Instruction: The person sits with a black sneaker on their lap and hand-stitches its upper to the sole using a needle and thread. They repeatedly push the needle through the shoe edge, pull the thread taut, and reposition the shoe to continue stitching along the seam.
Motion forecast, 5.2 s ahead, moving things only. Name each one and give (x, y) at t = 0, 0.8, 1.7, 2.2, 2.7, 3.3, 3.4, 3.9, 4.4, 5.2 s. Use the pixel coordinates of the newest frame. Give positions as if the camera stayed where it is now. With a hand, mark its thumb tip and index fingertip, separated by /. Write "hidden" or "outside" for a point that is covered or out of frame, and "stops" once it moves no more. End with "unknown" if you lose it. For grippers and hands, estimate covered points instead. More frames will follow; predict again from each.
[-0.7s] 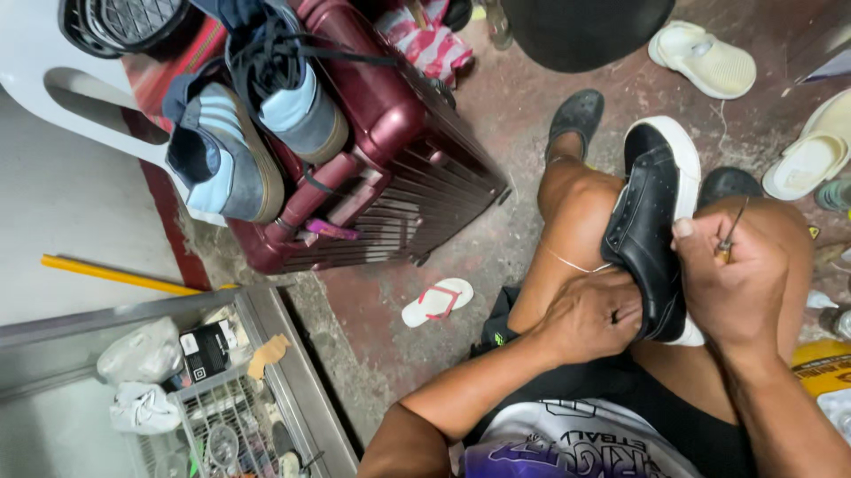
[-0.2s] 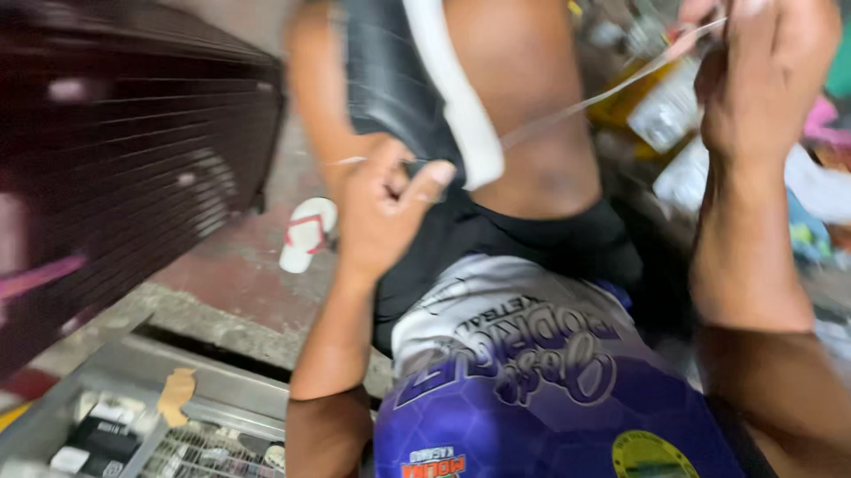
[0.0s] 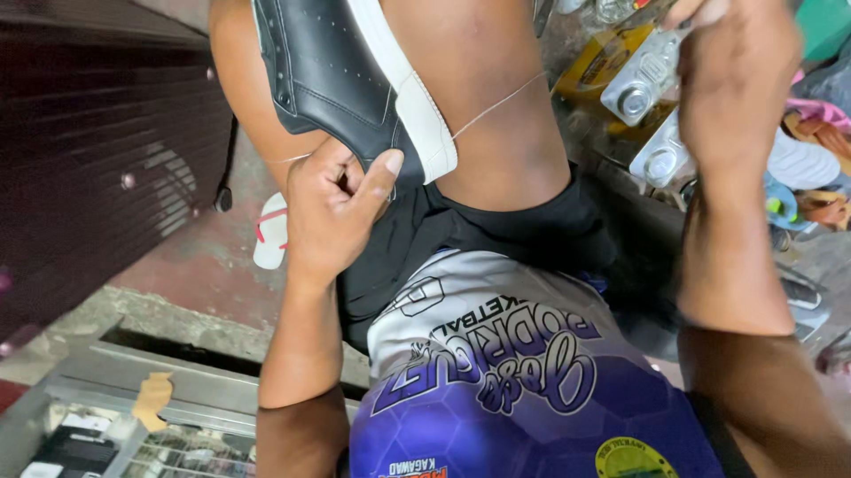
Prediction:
black sneaker with white sole: (354, 77) (356, 84) (369, 69) (382, 95) (401, 88) (368, 93) (372, 95) (376, 81) (347, 75) (336, 55)
stitching awl with yellowish handle: (427, 30) (450, 149) hidden hidden (526, 111) (491, 122) (485, 124) (459, 132) (524, 137) (513, 193)
white stitching thread: (503, 104) (501, 91) (498, 81) (337, 173) (360, 178) (257, 175) (259, 176) (261, 169) (484, 135) (477, 169)
left hand: (397, 156)/(383, 166) (399, 154)/(369, 179) (409, 135)/(392, 159) (252, 177)/(239, 179) (281, 192)/(300, 201) (390, 147)/(369, 168) (391, 150)/(375, 167) (391, 149)/(379, 161) (417, 172)/(386, 155) (417, 160)/(406, 105)
right hand: (712, 7)/(678, 35) (486, 163)/(453, 140) (445, 150)/(435, 124) (457, 130)/(471, 126) (490, 111)/(510, 119) (473, 144)/(461, 129) (476, 149)/(468, 134) (465, 137)/(502, 123) (531, 146)/(590, 128) (510, 201)/(512, 179)

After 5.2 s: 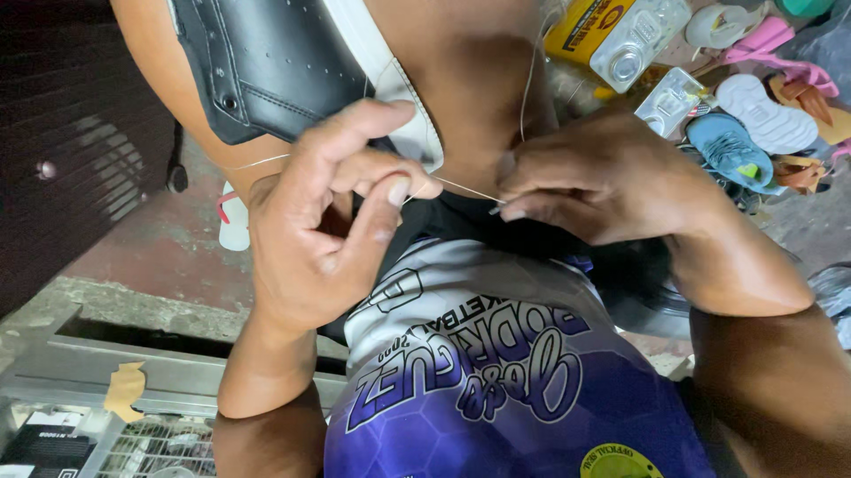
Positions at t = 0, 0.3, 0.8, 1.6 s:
black sneaker with white sole: (303, 69) (304, 81) (299, 81) (331, 82)
stitching awl with yellowish handle: (503, 207) hidden hidden (448, 163)
white stitching thread: (465, 189) (445, 182) (458, 98) (483, 77)
left hand: (401, 184)/(388, 127) (443, 194)/(412, 96) (446, 194)/(365, 75) (326, 172)/(288, 224)
right hand: (499, 215)/(502, 192) (444, 197)/(449, 172) (640, 71)/(646, 23) (392, 199)/(404, 122)

